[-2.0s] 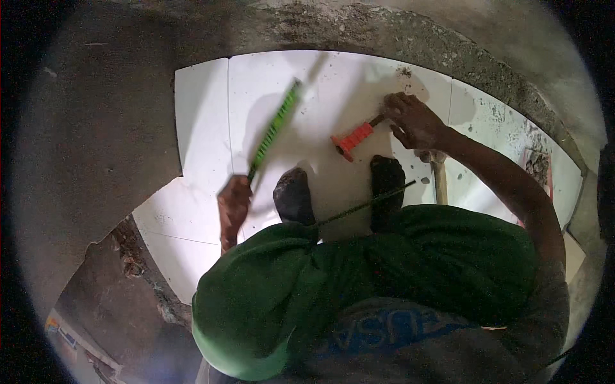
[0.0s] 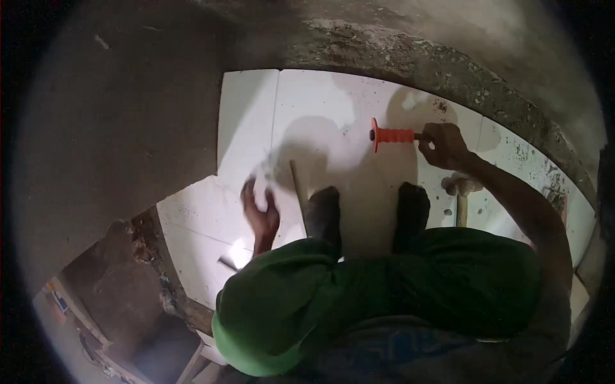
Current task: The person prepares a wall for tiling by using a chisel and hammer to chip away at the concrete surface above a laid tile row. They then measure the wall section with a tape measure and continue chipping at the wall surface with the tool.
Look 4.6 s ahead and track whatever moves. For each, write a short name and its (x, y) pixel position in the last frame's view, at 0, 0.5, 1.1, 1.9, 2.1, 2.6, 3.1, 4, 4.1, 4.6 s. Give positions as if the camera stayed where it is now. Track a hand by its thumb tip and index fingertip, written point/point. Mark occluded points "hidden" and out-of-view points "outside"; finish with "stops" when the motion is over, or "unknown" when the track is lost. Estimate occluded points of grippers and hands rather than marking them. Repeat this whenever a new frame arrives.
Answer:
chisel with orange handle: (404, 136) (403, 174) (283, 156) (271, 168) (273, 110) (291, 62) (292, 56) (289, 57) (289, 57) (296, 54)
wooden-handled ball-peen hammer: (462, 201) (462, 201) (462, 201) (461, 198) (455, 169) (318, 130) (288, 168) (298, 93) (292, 101) (282, 152)
left hand: (271, 189)/(254, 180) (416, 150)/(406, 124) (289, 169)/(282, 166) (272, 177)/(279, 179) (279, 107)/(283, 111) (294, 50)/(301, 58) (293, 42)/(302, 48) (286, 52)/(302, 56) (293, 60)/(300, 58) (302, 52)/(303, 47)
right hand: (424, 142)/(426, 139) (424, 181)/(430, 176) (437, 108)/(442, 94) (462, 216)/(470, 212) (465, 186)/(471, 186) (406, 142)/(410, 129) (340, 146)/(335, 127) (343, 112)/(344, 104) (342, 107)/(346, 98) (336, 133)/(332, 120)

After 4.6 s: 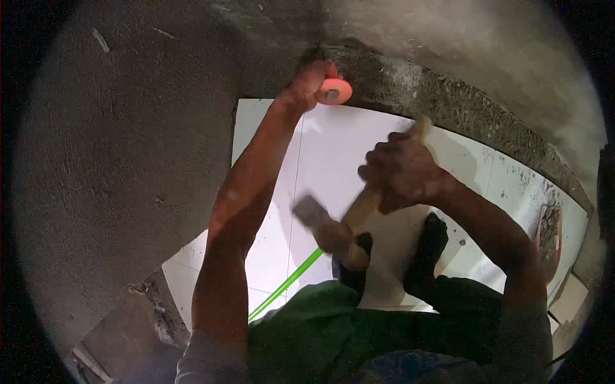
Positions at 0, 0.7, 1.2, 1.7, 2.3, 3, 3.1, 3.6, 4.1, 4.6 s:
chisel with orange handle: (332, 82) (329, 75) (326, 85) (355, 121) (374, 184) stops
wooden-handled ball-peen hammer: (360, 208) (369, 139) (387, 166) (482, 231) (448, 248) (449, 249) (452, 251) (452, 241) (438, 230) (424, 245)
broken concrete chunk: hidden hidden hidden (327, 57) (335, 56) (328, 54) (326, 55) (300, 74) (222, 284) hidden
left hand: (336, 80)/(335, 73) (328, 66)/(334, 66) (331, 77)/(330, 78) (363, 111)/(356, 126) (331, 61)/(317, 56) (317, 68)/(315, 54) (317, 71)/(319, 54) (295, 82)/(294, 71) (217, 270)/(227, 275) (246, 234)/(264, 225)
right hand: (380, 175)/(376, 161) (390, 144)/(391, 135) (402, 176)/(405, 163) (495, 232)/(500, 222) (448, 254)/(452, 253) (452, 256)/(457, 253) (454, 256)/(461, 255) (457, 243)/(464, 244) (445, 224)/(456, 226) (431, 238)/(442, 236)

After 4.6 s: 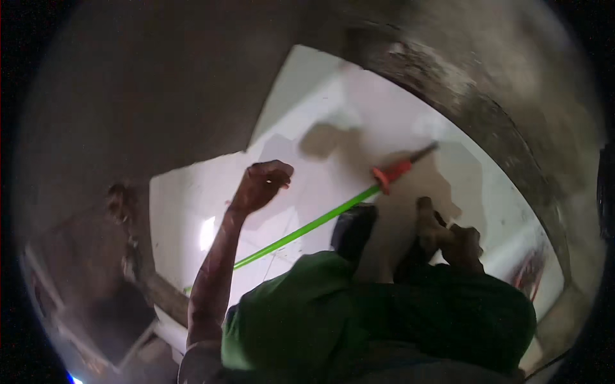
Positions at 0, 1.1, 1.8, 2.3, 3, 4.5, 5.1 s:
chisel with orange handle: (403, 166) (345, 59) (349, 50) (362, 46) (359, 45) (365, 53) (372, 54)
wooden-handled ball-peen hammer: (440, 236) (474, 184) (366, 149) (374, 84) (380, 80) (358, 176) (381, 93)
left hand: (272, 168)/(291, 166) (351, 73)/(350, 74) (352, 47)/(355, 50) (364, 35)/(366, 39) (360, 34)/(363, 42) (371, 44)/(356, 59) (380, 46)/(375, 57)
right hand: (441, 235)/(451, 237) (486, 195)/(492, 183) (389, 138)/(386, 121) (399, 99)/(398, 85) (397, 109)/(397, 96) (389, 170)/(386, 153) (403, 97)/(406, 89)

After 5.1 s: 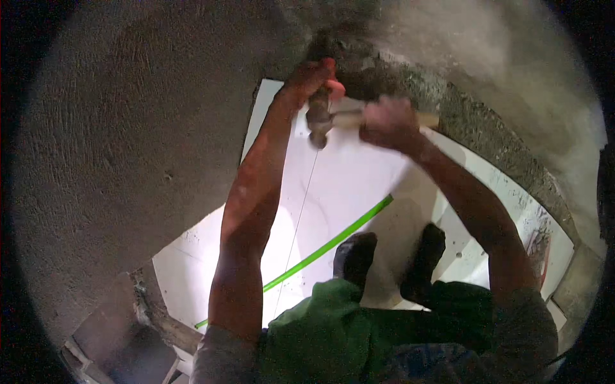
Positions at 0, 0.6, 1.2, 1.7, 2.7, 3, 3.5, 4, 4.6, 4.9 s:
chisel with orange handle: (330, 75) (326, 75) (307, 72) (303, 70) (307, 67) (319, 64) (307, 59) (322, 84) (349, 201) (354, 213)
wooden-handled ball-peen hammer: (346, 120) (342, 166) (333, 156) (324, 125) (351, 150) (361, 203) (343, 105) (470, 198) (420, 233) (404, 250)
left hand: (335, 67)/(333, 78) (324, 65)/(333, 70) (298, 67)/(309, 68) (303, 75)/(308, 80) (305, 50)/(311, 52) (312, 48)/(319, 51) (300, 40)/(310, 45) (329, 72)/(328, 84) (355, 217)/(353, 212) (359, 228)/(355, 219)
right hand: (369, 118)/(371, 109) (367, 167)/(366, 152) (358, 156)/(349, 136) (351, 125)/(346, 110) (356, 123)/(343, 111) (372, 182)/(362, 169) (353, 99)/(338, 84) (449, 204)/(447, 195) (444, 220)/(438, 212) (422, 241)/(421, 233)

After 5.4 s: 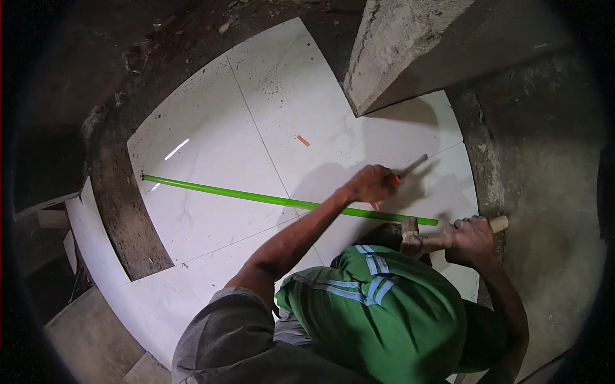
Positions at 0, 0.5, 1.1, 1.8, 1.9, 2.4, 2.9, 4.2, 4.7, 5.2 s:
chisel with orange handle: (396, 180) (371, 169) (368, 170) (446, 124) (447, 118) (451, 112) (456, 112) (453, 104) (457, 107) (458, 105)
wooden-handled ball-peen hammer: (433, 244) (435, 239) (438, 247) (462, 204) (460, 206) (464, 204) (441, 163) (450, 142) (444, 189) (457, 169)
left hand: (392, 193)/(392, 186) (359, 161)/(358, 151) (361, 164)/(357, 162) (456, 120)/(450, 124) (455, 114)/(452, 118) (455, 105)/(456, 110) (463, 104)/(464, 110) (459, 96)/(458, 101) (463, 94)/(463, 101) (464, 93)/(463, 100)
right hand: (452, 241)/(453, 234) (455, 242)/(454, 224) (461, 253)/(463, 244) (465, 218)/(470, 214) (464, 219)/(469, 215) (473, 214)/(480, 207) (450, 180)/(453, 168) (459, 161)/(462, 147) (459, 176)/(463, 167) (469, 161)/(474, 150)

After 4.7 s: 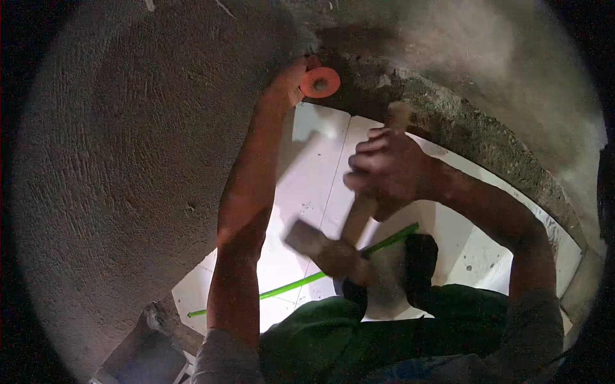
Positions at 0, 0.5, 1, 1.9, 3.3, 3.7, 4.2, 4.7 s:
chisel with orange handle: (317, 76) (317, 71) (313, 67) (328, 65) (374, 98) (345, 121) (320, 82) (318, 93)
wooden-handled ball-peen hammer: (357, 221) (368, 156) (350, 106) (462, 236) (452, 224) (438, 227) (437, 235) (439, 229)
left hand: (304, 59)/(315, 62) (306, 54)/(316, 59) (302, 50)/(314, 55) (334, 58)/(335, 51) (381, 109)/(378, 105) (360, 135)/(359, 129) (326, 79)/(320, 87) (310, 82)/(308, 90)
right hand: (367, 180)/(361, 166) (374, 130)/(368, 110) (374, 113)/(370, 90) (466, 238)/(474, 237) (442, 227)/(455, 228) (435, 238)/(443, 229) (442, 242)/(450, 239) (444, 238)/(451, 235)

